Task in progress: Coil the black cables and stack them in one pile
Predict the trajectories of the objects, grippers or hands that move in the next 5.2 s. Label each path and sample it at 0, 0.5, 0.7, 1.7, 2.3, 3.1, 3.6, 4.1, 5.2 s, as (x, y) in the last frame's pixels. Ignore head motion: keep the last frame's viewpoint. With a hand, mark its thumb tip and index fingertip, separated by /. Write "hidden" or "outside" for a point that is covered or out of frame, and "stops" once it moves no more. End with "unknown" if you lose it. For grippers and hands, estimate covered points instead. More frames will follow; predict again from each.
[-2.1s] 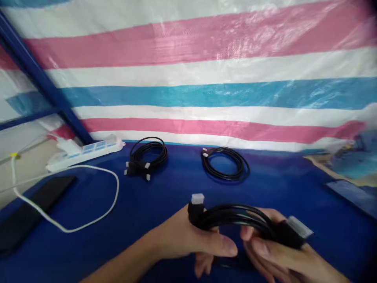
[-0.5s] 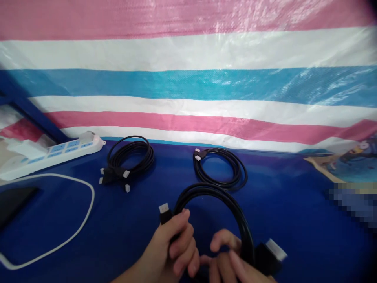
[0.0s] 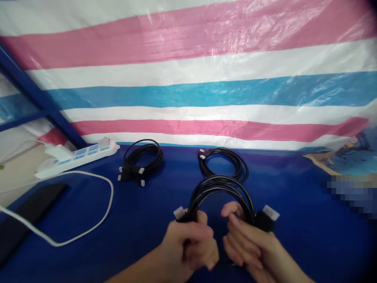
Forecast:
black HDMI cable: (221, 212) outside outside (100, 204) (106, 160) (125, 166) (131, 177) stops
black HDMI cable: (223, 164) (223, 164) (223, 164) (223, 164) (223, 164) (223, 164) (225, 171) (227, 180) (219, 196)
left hand: (209, 233)/(191, 241) (238, 251)/(211, 256) (233, 273)/(193, 245) (142, 175)/(141, 181) (118, 157)/(124, 151) (152, 153)/(149, 143) (151, 164)/(150, 151) (173, 173)/(176, 166) (189, 196)/(194, 198)
right hand: (230, 211)/(227, 221) (218, 241)/(220, 231) (213, 237)/(218, 231) (172, 183)/(180, 190) (137, 165)/(137, 159) (207, 177)/(203, 168) (231, 200)/(225, 193) (241, 209)/(227, 195) (229, 209)/(221, 198)

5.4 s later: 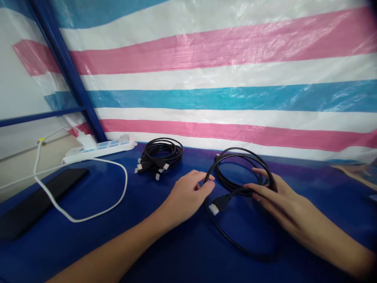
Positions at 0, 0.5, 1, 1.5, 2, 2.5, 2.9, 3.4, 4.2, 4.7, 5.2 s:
black HDMI cable: (242, 193) (243, 198) (238, 195) (237, 212) (242, 220) (234, 212) (254, 208) (248, 205) (241, 213) (232, 225) (229, 226)
left hand: (213, 182)/(215, 184) (225, 192)/(224, 202) (230, 192)/(217, 209) (212, 176)/(202, 201) (258, 223)/(235, 223) (194, 158)/(195, 186) (225, 176)/(225, 208) (220, 196)/(217, 172) (241, 200)/(228, 186) (234, 196)/(221, 197) (232, 191)/(221, 202)
right hand: (260, 199)/(244, 186) (262, 199)/(246, 177) (257, 198)/(249, 195) (252, 244)/(234, 202) (250, 213)/(232, 202) (239, 218)/(214, 208) (262, 217)/(269, 256) (254, 203)/(278, 233) (255, 194)/(246, 198) (248, 206)/(244, 198) (247, 200)/(233, 185)

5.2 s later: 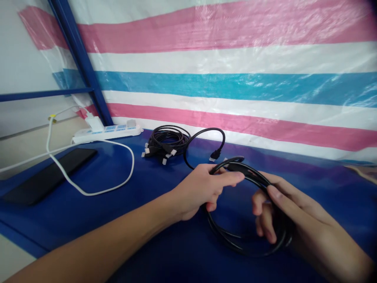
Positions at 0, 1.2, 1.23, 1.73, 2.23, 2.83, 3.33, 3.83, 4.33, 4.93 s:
black HDMI cable: (249, 203) (253, 210) (255, 210) (259, 215) (236, 191) (228, 194) (236, 197) (237, 188) (262, 205) (259, 202)
left hand: (249, 173)/(234, 185) (247, 167)/(232, 183) (251, 172)/(233, 184) (263, 194)/(228, 193) (227, 156)/(222, 169) (224, 161)/(224, 163) (230, 168)/(221, 182) (231, 158)/(229, 170) (232, 183)/(232, 147) (239, 184)/(212, 151)
right hand: (263, 183)/(246, 170) (278, 189)/(253, 181) (279, 190)/(253, 179) (285, 201)/(274, 199) unknown

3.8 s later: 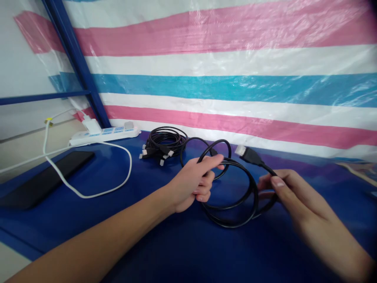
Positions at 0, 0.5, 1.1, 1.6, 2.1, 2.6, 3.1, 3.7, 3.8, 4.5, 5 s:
black HDMI cable: (231, 187) (255, 203) (252, 199) (244, 208) (248, 218) (261, 199) (256, 206) (263, 204) (259, 199) (288, 223) (279, 226)
left hand: (224, 157)/(223, 170) (226, 182)/(226, 147) (233, 183)/(207, 151) (218, 184)/(222, 173) (224, 179)/(229, 177) (250, 188)/(245, 191) (251, 198)/(247, 193) (261, 225)/(230, 220) (261, 209)/(216, 202) (295, 246)/(270, 226) (275, 248)/(220, 219)
right hand: (273, 176)/(265, 182) (256, 192)/(262, 205) (264, 187)/(259, 185) (248, 187)/(247, 182) (246, 197)/(240, 184) (268, 187)/(268, 188) (261, 206)/(259, 209) (260, 205)/(257, 208) (257, 196)/(257, 203) unknown

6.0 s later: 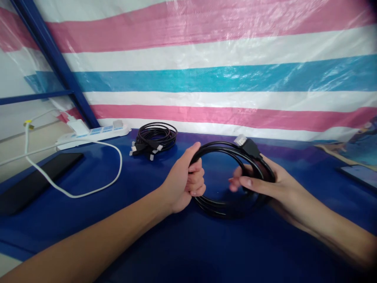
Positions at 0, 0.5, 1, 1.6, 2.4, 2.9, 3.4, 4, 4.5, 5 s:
black HDMI cable: (230, 179) (238, 214) (235, 187) (250, 187) (241, 198) (260, 194) (255, 194) (237, 205) (221, 194) (208, 184)
left hand: (201, 142)/(191, 171) (224, 162)/(226, 185) (220, 156)/(204, 183) (216, 144)/(205, 181) (244, 184)/(200, 203) (227, 153)/(202, 191) (257, 196)/(221, 204) (243, 263)/(236, 227) (223, 235)/(203, 221) (228, 211)/(210, 210)
right hand: (236, 179)/(234, 170) (227, 181)/(236, 190) (239, 163)/(241, 178) (273, 168)/(301, 206) (258, 180)/(263, 197) (261, 213)/(261, 221) (254, 191)/(261, 206) (251, 216)/(247, 222) (234, 208)/(240, 220) (232, 199)/(215, 185)

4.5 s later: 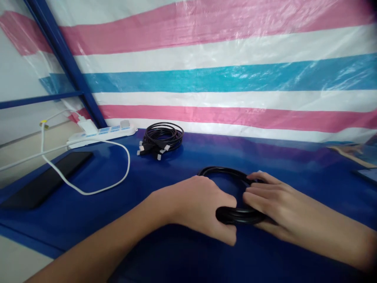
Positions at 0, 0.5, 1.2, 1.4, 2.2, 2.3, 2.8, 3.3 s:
black HDMI cable: (233, 195) (219, 185) (164, 132) (166, 131) (165, 133) (165, 130) (164, 129) (165, 133)
left hand: (237, 237)/(216, 222) (241, 213)/(221, 211) (175, 137)/(163, 141) (182, 140)/(170, 139) (181, 147)/(171, 142) (182, 143)/(169, 140) (172, 131)/(169, 119) (168, 124)/(170, 128)
right hand: (246, 210)/(253, 222) (246, 200)/(227, 186) (246, 197)/(231, 186) (244, 198)/(229, 188) (251, 210)/(235, 200) (252, 216)/(238, 204) (250, 207)/(233, 202) (244, 204)/(231, 201)

